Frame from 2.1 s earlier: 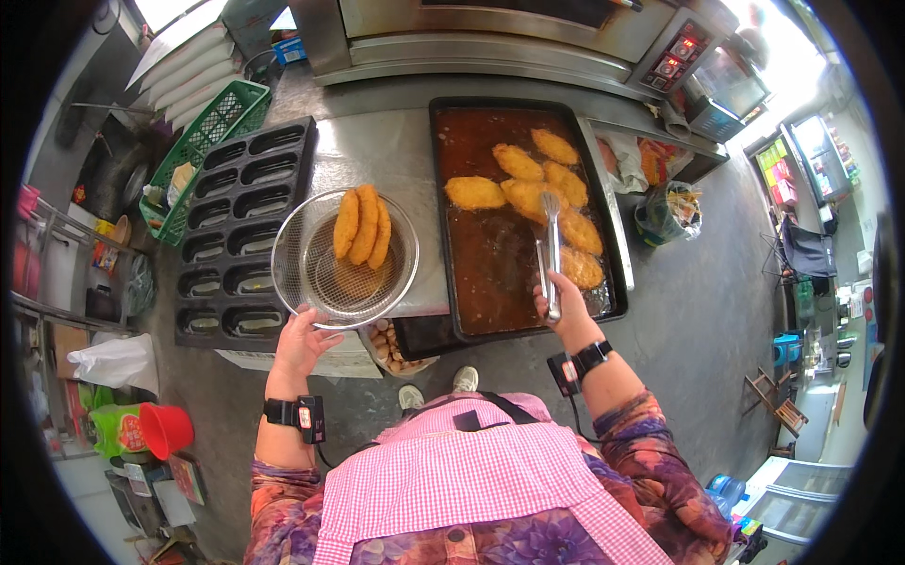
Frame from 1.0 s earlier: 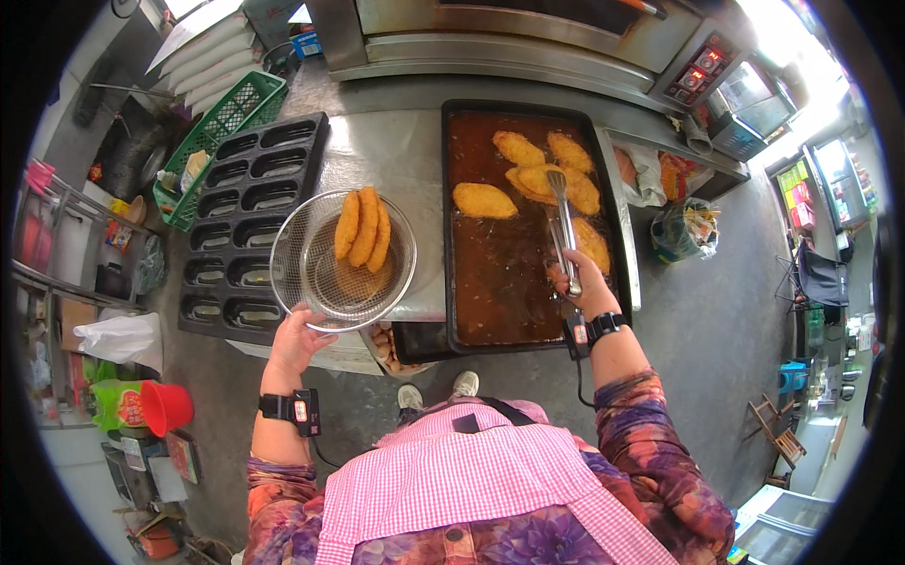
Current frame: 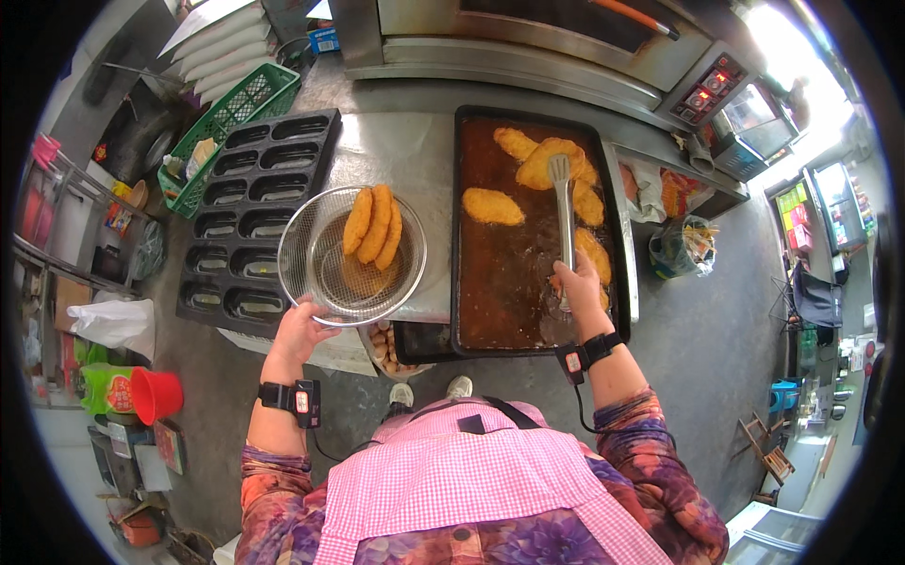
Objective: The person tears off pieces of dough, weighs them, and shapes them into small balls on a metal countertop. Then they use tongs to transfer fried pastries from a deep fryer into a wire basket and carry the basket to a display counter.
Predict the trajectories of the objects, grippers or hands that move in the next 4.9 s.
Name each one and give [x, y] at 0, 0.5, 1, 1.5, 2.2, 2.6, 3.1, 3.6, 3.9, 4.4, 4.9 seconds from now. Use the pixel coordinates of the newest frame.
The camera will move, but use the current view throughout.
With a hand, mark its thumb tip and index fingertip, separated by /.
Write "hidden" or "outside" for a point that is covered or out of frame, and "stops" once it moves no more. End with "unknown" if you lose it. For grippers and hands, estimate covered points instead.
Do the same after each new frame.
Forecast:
round wire basket: [352, 257] [361, 251] [375, 246] [382, 245] [381, 244] [379, 247] stops
metal tongs: [564, 218] [555, 262] [499, 288] [398, 264] [396, 239] [519, 270] [515, 249] [588, 354] [581, 365] [593, 326] [588, 310]
stack of fried pastries: [549, 162] [543, 203] [458, 209] [353, 217] [347, 215] [367, 211] [363, 212] stops
golden fried pastry: [492, 206] [492, 206] [492, 206] [492, 206] [492, 206] [492, 206] [496, 193] [583, 288] [582, 290] [598, 267] [594, 251]
golden fried pastry: [582, 294] [582, 294] [582, 294] [582, 294] [582, 294] [582, 294] [582, 294] [582, 294] [582, 294] [592, 271] [590, 256]
left hand: [314, 307]/[319, 295] [326, 300]/[339, 294] [344, 291]/[359, 287] [353, 289]/[364, 285] [351, 291]/[366, 281] [347, 292]/[364, 282] [341, 291]/[358, 283] stops
right hand: [555, 263]/[560, 253] [542, 311]/[547, 301] [497, 354]/[504, 326] [412, 315]/[423, 299] [412, 292]/[426, 269] [521, 294]/[520, 298] [515, 268]/[515, 271] [583, 375]/[581, 377] [584, 386]/[578, 392] [589, 344]/[583, 347] [589, 322]/[578, 328]

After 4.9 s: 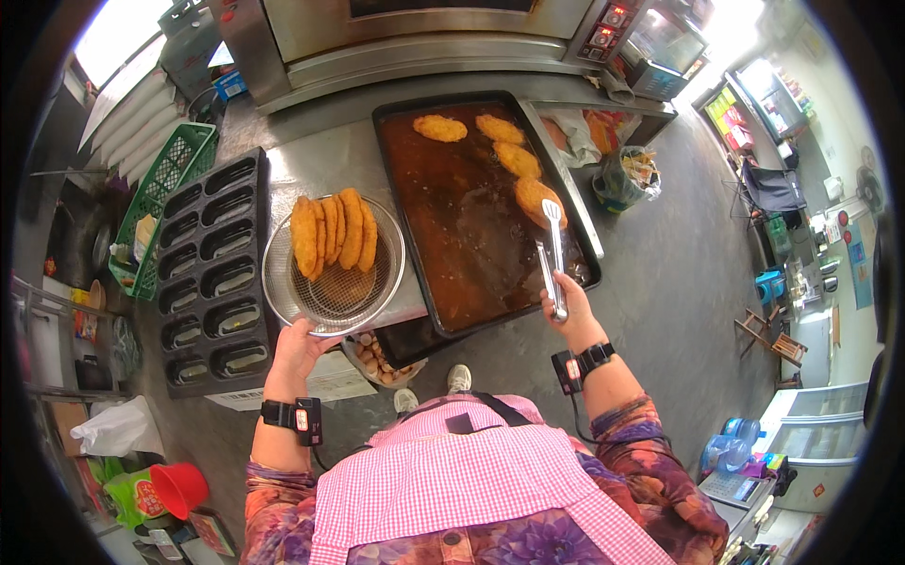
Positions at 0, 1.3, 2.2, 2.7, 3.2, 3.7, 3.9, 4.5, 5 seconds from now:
round wire basket: [334, 267] [341, 261] [345, 257] [350, 253] [353, 252] [354, 254] [351, 257] [349, 258] [345, 263]
metal tongs: [553, 260] [532, 261] [529, 280] [498, 269] [417, 285] [430, 289] [440, 279] [474, 250] [539, 223]
golden fried pastry: [540, 203] [507, 221] [505, 241] [458, 219] [365, 262] [359, 275] [363, 271] [387, 256] [382, 259]
golden fried pastry: [537, 209] [518, 214] [518, 233] [478, 209] [375, 249] [368, 256] [371, 250] [389, 225] [391, 232]
golden fried pastry: [530, 192] [529, 204] [530, 224] [495, 200] [388, 234] [378, 242] [382, 235] [396, 208] [392, 213]
left hand: [312, 322]/[324, 307] [331, 314]/[341, 305] [345, 305]/[354, 297] [355, 304]/[360, 297] [365, 302]/[355, 297] [363, 306]/[352, 301] [361, 308]/[350, 303] [360, 312]/[348, 304] [350, 320]/[352, 309]
right hand: [557, 270]/[548, 279] [543, 313]/[558, 284] [539, 337]/[552, 309] [515, 340]/[526, 304] [454, 338]/[460, 305] [482, 332]/[481, 299] [492, 310]/[488, 280] [531, 286]/[526, 255] [550, 232]/[549, 243]

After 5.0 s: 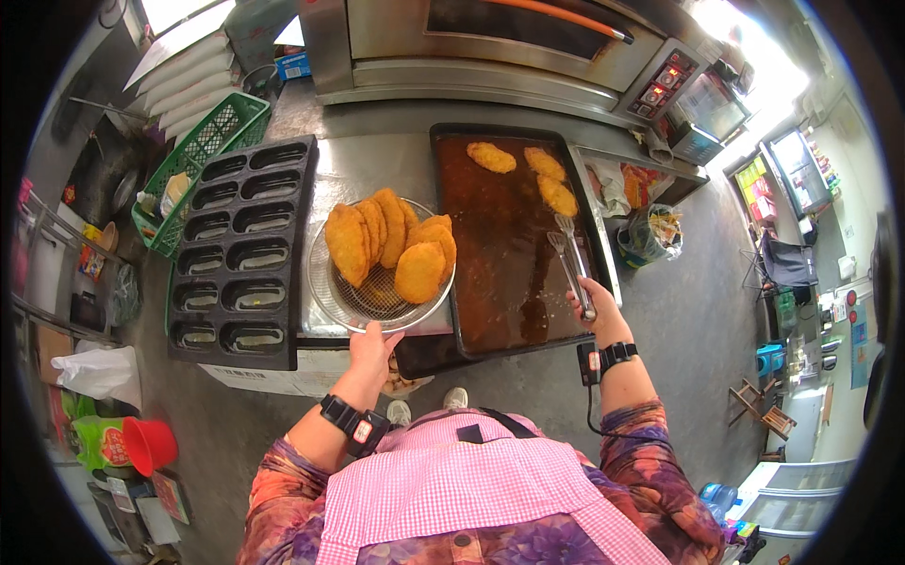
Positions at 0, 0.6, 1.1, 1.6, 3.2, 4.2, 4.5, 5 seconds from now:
metal tongs: [571, 266] [576, 224] [559, 212] [557, 189] [522, 182] [547, 280] [546, 294] [540, 308]
golden fried pastry: [557, 195] [558, 169] [548, 158] [551, 148] [517, 143] [545, 230] [544, 245] [536, 254]
golden fried pastry: [544, 164] [544, 164] [544, 164] [541, 146] hidden hidden hidden hidden
right hand: [580, 276]/[576, 286] [577, 234]/[573, 240] [565, 213]/[558, 223] [558, 196]/[555, 201] [527, 211]/[535, 202] [552, 328]/[570, 304] [549, 343]/[567, 319] [542, 355]/[560, 334]

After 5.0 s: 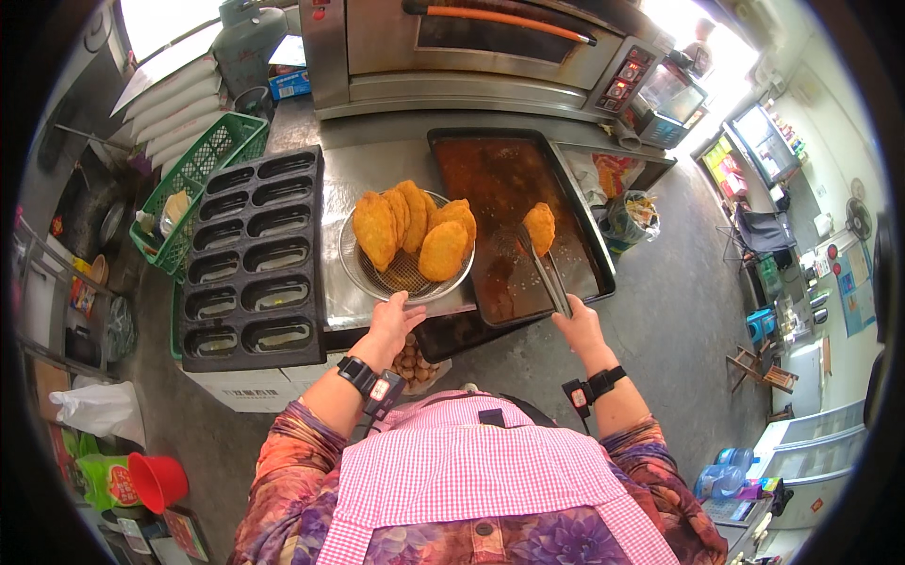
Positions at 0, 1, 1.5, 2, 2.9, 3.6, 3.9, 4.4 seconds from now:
left hand: [403, 291]/[405, 297] [402, 290]/[406, 296] [403, 290]/[405, 297] [403, 289]/[404, 296] [381, 278]/[392, 288] stops

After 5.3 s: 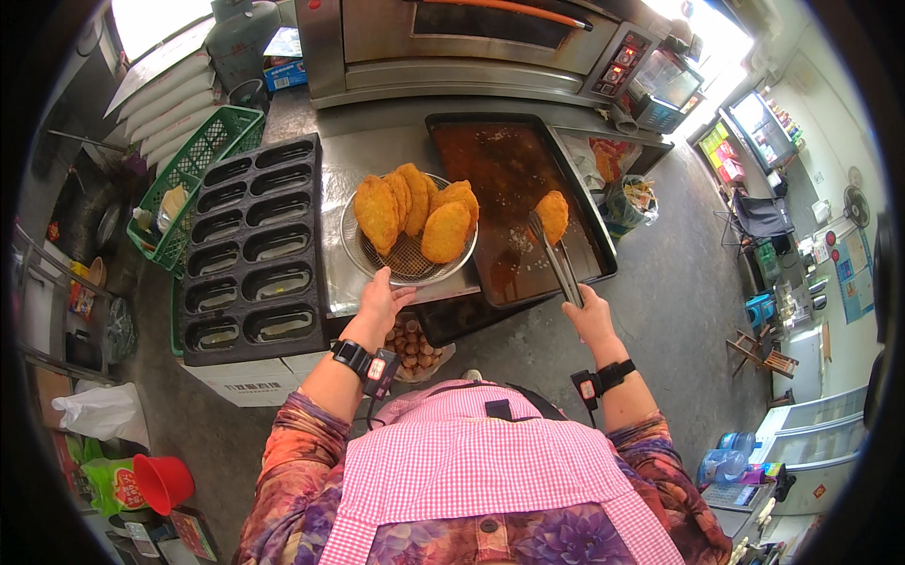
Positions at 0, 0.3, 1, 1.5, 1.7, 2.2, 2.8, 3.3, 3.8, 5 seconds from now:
metal tongs: [557, 261] [558, 261] [559, 261] [559, 260] [558, 260] [558, 260] [559, 260] [558, 260] [559, 260] [543, 243]
golden fried pastry: [552, 216] [553, 217] [555, 216] [555, 215] [556, 215] [554, 217] [555, 216] [554, 217] [553, 216] [530, 187]

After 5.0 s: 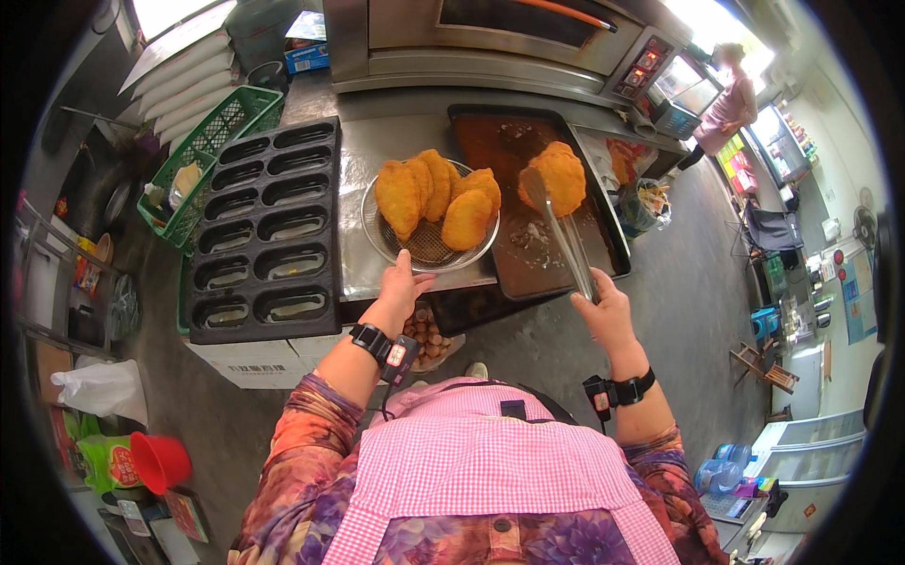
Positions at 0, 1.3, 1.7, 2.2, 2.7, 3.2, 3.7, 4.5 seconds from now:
metal tongs: [563, 237] [503, 249] [502, 262] [563, 212] [573, 260] [516, 243] [487, 227] [513, 228]
golden fried pastry: [553, 181] [438, 214] [437, 226] [432, 224] [423, 222] [424, 224] [422, 224] [435, 233]
left hand: [403, 248]/[418, 261] [403, 247]/[415, 260] [403, 247]/[416, 259] [399, 246]/[412, 255] [392, 245]/[402, 256] [382, 239]/[387, 244] [371, 233]/[384, 217] [370, 249]/[391, 221]
right hand: [574, 297]/[587, 272] [531, 298]/[534, 280] [533, 313]/[535, 294] [569, 292]/[580, 264] [580, 297]/[591, 276] [504, 285]/[506, 283] [461, 255]/[463, 252] [472, 267]/[476, 261]

